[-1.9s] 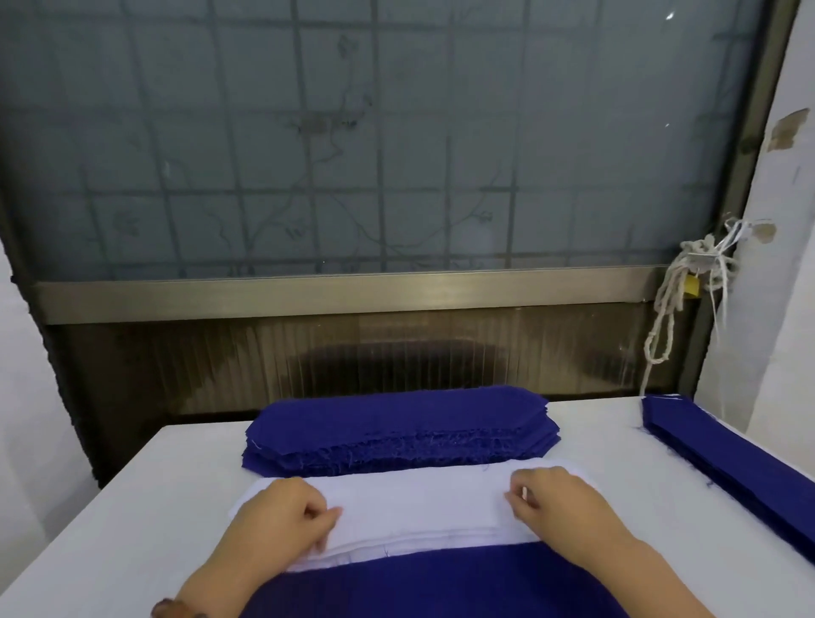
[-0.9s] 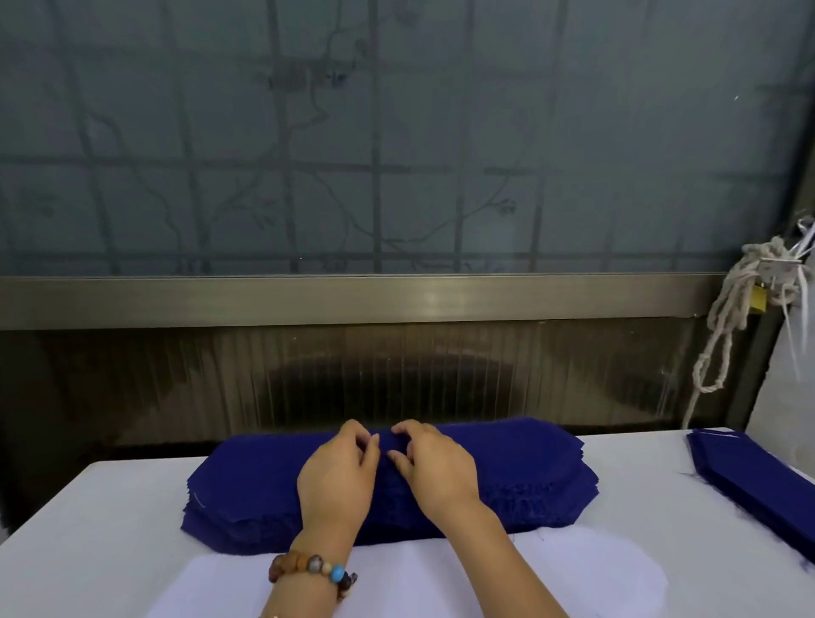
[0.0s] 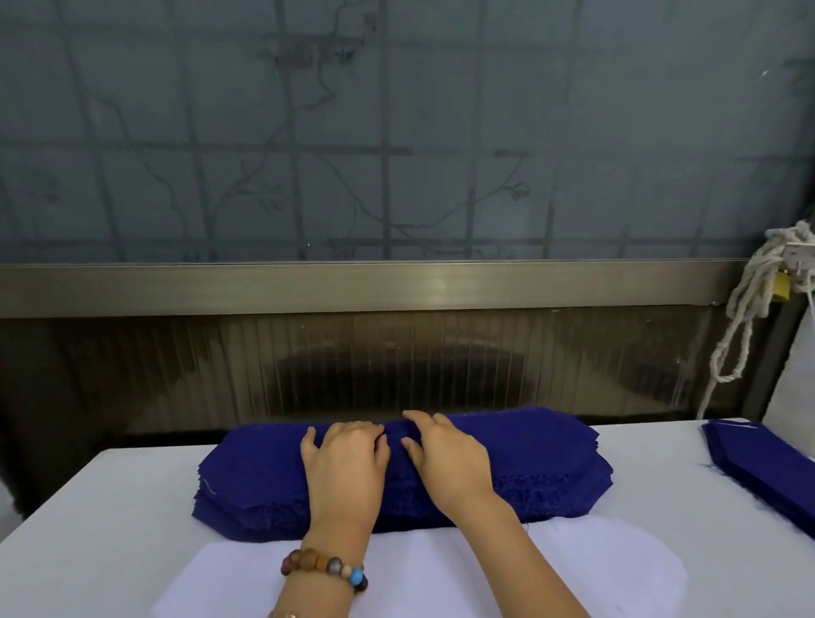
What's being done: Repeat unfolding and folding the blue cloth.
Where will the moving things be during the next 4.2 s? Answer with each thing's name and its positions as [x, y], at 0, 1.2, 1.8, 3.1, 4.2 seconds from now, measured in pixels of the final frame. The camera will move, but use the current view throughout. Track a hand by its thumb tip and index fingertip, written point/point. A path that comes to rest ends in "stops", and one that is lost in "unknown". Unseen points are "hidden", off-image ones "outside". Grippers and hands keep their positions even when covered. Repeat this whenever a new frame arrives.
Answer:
blue cloth piece: [397, 451] [396, 450] [390, 446] [395, 451] [447, 588]
left hand: [381, 429]/[382, 413] [383, 434]/[388, 417] [346, 426]/[348, 412] [232, 428]/[232, 442] [152, 551]/[164, 575]
right hand: [404, 427]/[406, 394] [398, 439]/[405, 431] [416, 428]/[421, 415] [560, 428]/[564, 425] [720, 529]/[722, 543]

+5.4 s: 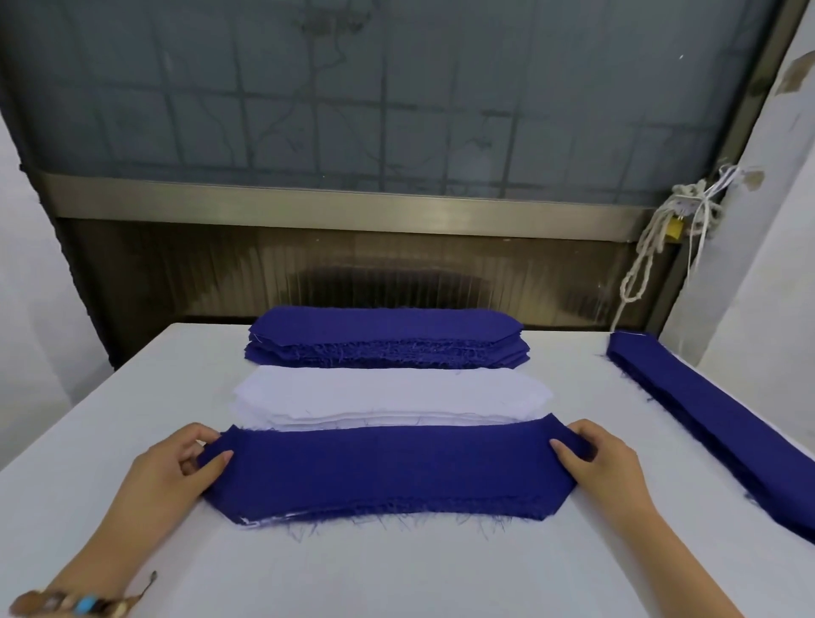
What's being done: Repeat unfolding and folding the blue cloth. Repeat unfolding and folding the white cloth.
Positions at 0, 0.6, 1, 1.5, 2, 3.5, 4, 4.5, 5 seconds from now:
left hand: [228, 457]/[227, 457] [217, 445]/[227, 435] [213, 448]/[230, 441] [202, 453]/[226, 445] [274, 485]/[295, 454] [373, 369]/[378, 362] [380, 374]/[373, 377] [378, 368]/[379, 347] [373, 377]/[365, 377]
right hand: [556, 444]/[560, 450] [561, 442]/[568, 451] [565, 444]/[570, 438] [570, 442]/[564, 445] [530, 461]/[513, 456] [388, 374]/[387, 363] [391, 380]/[394, 380] [390, 375]/[392, 373] [390, 377]/[393, 358]

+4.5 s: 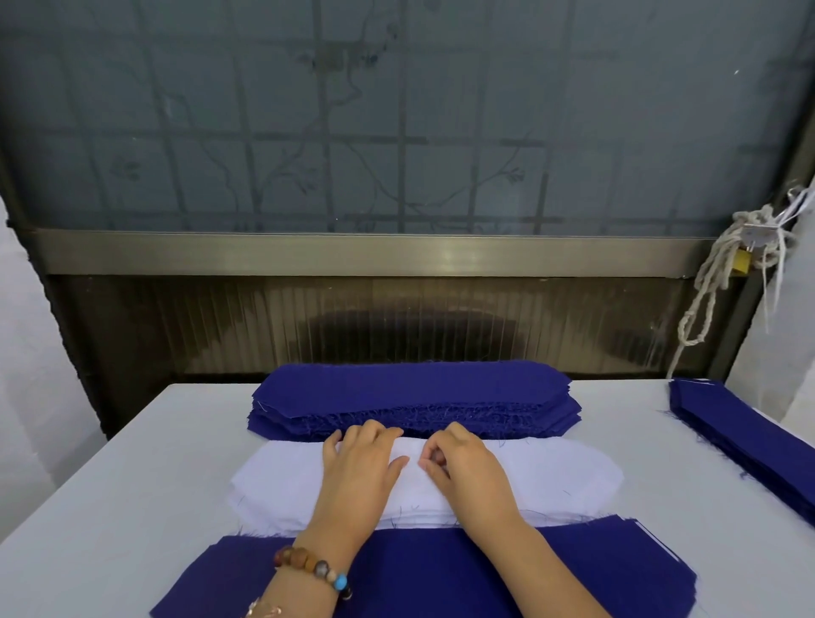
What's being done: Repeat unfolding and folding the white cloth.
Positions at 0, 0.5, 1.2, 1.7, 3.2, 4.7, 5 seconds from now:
white cloth piece: [415, 477] [412, 476] [426, 474] [433, 471] [429, 438] [429, 573] [430, 573]
left hand: [405, 443]/[404, 415] [399, 455]/[390, 457] [398, 453]/[398, 451] [368, 453]/[361, 449] [233, 425]/[235, 418] [218, 575]/[201, 601] [212, 583]/[194, 606]
right hand: [420, 452]/[422, 448] [420, 454]/[422, 431] [470, 449]/[471, 436] [547, 440]/[557, 439] [614, 413]/[624, 409] [634, 545]/[650, 533] [641, 548]/[655, 526]

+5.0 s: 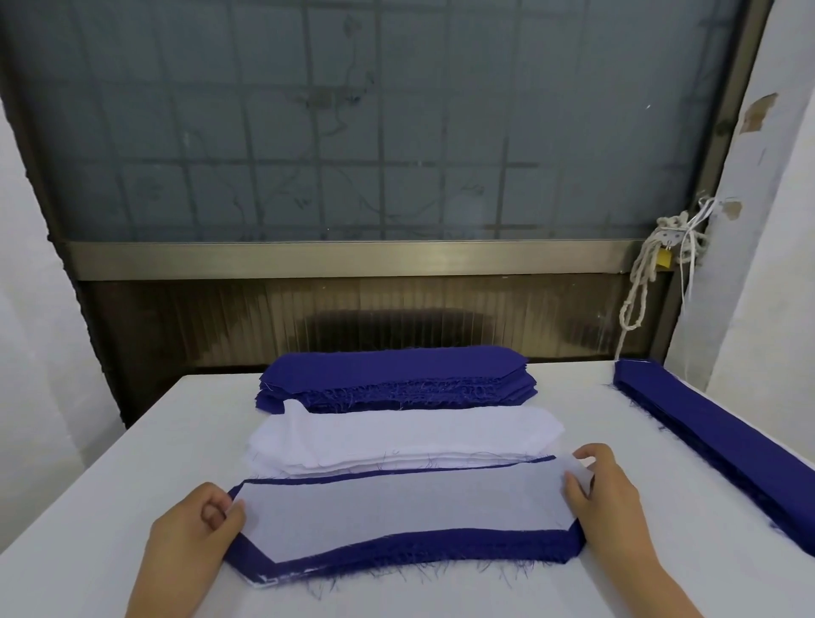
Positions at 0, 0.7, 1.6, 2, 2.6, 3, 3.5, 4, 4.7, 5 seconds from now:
left hand: [237, 515]/[225, 528] [246, 502]/[258, 494] [310, 450]/[311, 458] [385, 415]/[387, 401] [383, 417]/[376, 402] [377, 410]/[378, 403] [373, 417]/[376, 410] [358, 415]/[337, 418] [344, 423]/[335, 420] [308, 419]/[306, 420]
right hand: [569, 477]/[578, 459] [568, 471]/[553, 471] [501, 433]/[502, 439] [409, 426]/[415, 412] [406, 425]/[411, 402] [410, 424]/[415, 407] [414, 421]/[407, 392] [429, 417]/[438, 405] [523, 417]/[540, 404] [529, 416]/[544, 407]

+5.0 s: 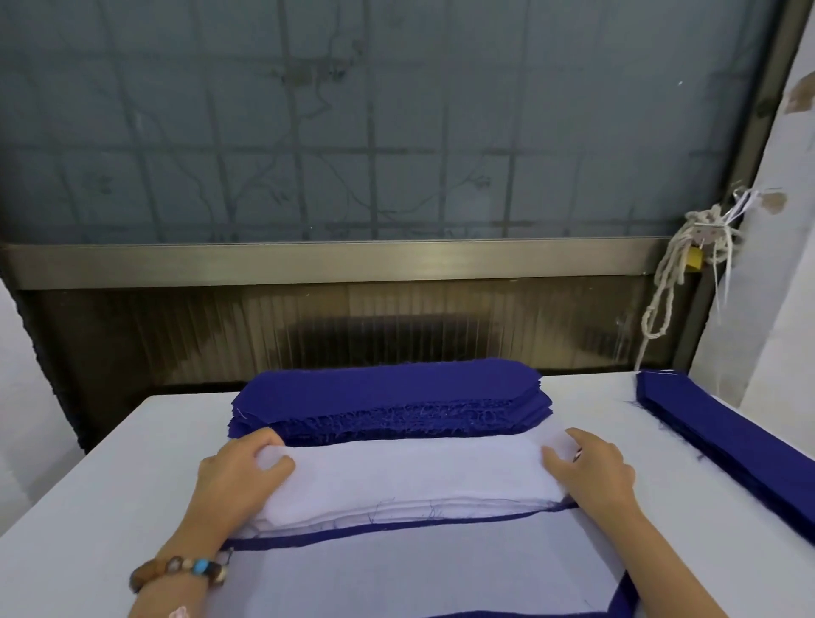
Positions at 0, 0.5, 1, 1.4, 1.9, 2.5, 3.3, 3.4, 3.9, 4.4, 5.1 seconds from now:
white cloth piece: [407, 470] [409, 470] [411, 446] [409, 491] [403, 566] stops
left hand: [286, 454]/[284, 456] [270, 441]/[272, 443] [253, 419]/[256, 421] [223, 471]/[225, 475] [215, 537]/[220, 560] [209, 556]/[218, 540] [191, 565]/[214, 554] [193, 563]/[211, 551] [230, 563]/[235, 561] [250, 579]/[249, 592] [278, 451]/[288, 441]
right hand: [547, 445]/[564, 433] [553, 442]/[564, 435] [570, 422]/[579, 412] [591, 460]/[602, 443] [601, 527]/[600, 518] [598, 534]/[607, 516] [606, 533]/[600, 531] [607, 533]/[603, 531] [585, 534]/[574, 534] [567, 548]/[566, 559] [509, 431]/[501, 429]

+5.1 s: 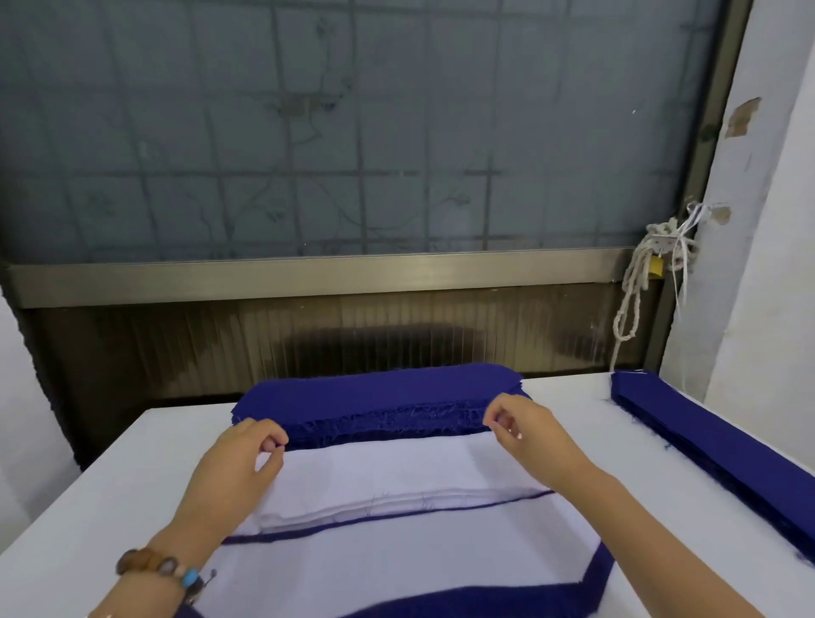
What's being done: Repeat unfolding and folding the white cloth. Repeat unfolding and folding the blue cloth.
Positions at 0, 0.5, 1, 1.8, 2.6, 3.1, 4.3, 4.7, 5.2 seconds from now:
blue cloth piece: [379, 390] [379, 390] [375, 391] [377, 389] [377, 392] [378, 391] [369, 392] [377, 378] [388, 425]
left hand: [280, 451]/[289, 442] [354, 378]/[347, 387] [354, 380]/[351, 366] [357, 379]/[358, 366] [352, 385]/[350, 386] [354, 381]/[351, 382] [269, 398]/[264, 396] [249, 384]/[250, 390] [216, 421]/[217, 418]
right hand: [493, 425]/[485, 424] [403, 385]/[406, 383] [394, 373]/[394, 357] [398, 377]/[404, 376] [401, 368]/[400, 367] [397, 376]/[402, 370] [460, 380]/[481, 376] [495, 357]/[500, 360] [545, 394]/[545, 405]

